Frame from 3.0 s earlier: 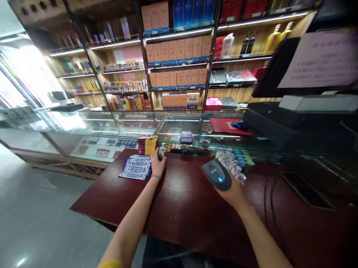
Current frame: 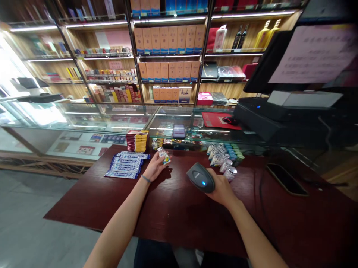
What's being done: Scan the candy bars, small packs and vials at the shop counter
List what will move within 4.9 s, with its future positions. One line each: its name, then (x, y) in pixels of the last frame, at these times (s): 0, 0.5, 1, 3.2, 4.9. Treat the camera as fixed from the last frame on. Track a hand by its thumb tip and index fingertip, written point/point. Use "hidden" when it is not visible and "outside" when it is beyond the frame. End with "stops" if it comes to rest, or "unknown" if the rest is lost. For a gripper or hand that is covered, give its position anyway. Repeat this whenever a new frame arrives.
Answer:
dark gray barcode scanner: (200, 178) (241, 166) (264, 161) hidden (195, 182)
small silvery wrapped pack: (163, 156) (186, 156) (217, 162) hidden hidden
small silvery wrapped pack: (154, 144) (154, 144) (154, 144) (155, 143) (166, 155)
left hand: (165, 156)/(165, 152) (189, 158)/(186, 151) (220, 167)/(214, 158) (162, 148)/(151, 139) (163, 151)/(166, 148)
right hand: (205, 185)/(202, 172) (231, 172)/(240, 164) (248, 166)/(260, 163) unknown

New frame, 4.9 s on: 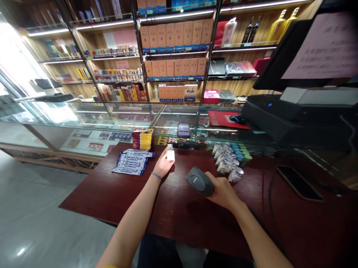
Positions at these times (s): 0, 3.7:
dark gray barcode scanner: (200, 182) (244, 155)
left hand: (167, 150)/(170, 147) (180, 155)/(174, 148)
right hand: (206, 189)/(202, 181) (231, 161)/(244, 154)

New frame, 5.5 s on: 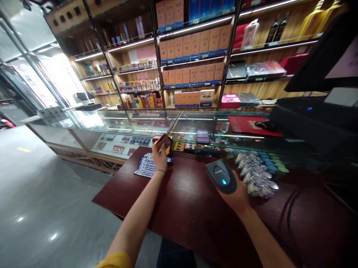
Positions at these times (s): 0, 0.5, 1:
dark gray barcode scanner: (222, 176) (203, 180) (202, 183)
red and yellow candy bar: (164, 142) (175, 154) (176, 154)
left hand: (163, 144)/(161, 141) (172, 155)/(170, 154) (172, 156)/(171, 153)
right hand: (218, 181)/(222, 173) (207, 188)/(206, 175) (205, 191)/(205, 182)

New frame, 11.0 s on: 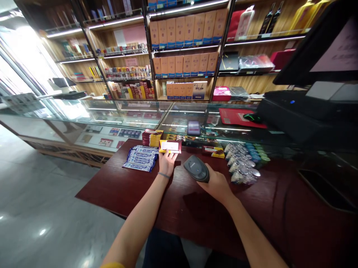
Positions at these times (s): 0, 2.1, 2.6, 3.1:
dark gray barcode scanner: hidden (284, 168) (249, 165) (226, 163)
red and yellow candy bar: (170, 147) (213, 150) stops
left hand: (168, 149)/(164, 145) (225, 153)/(225, 153) (215, 153)/(217, 147) (161, 137)/(161, 129)

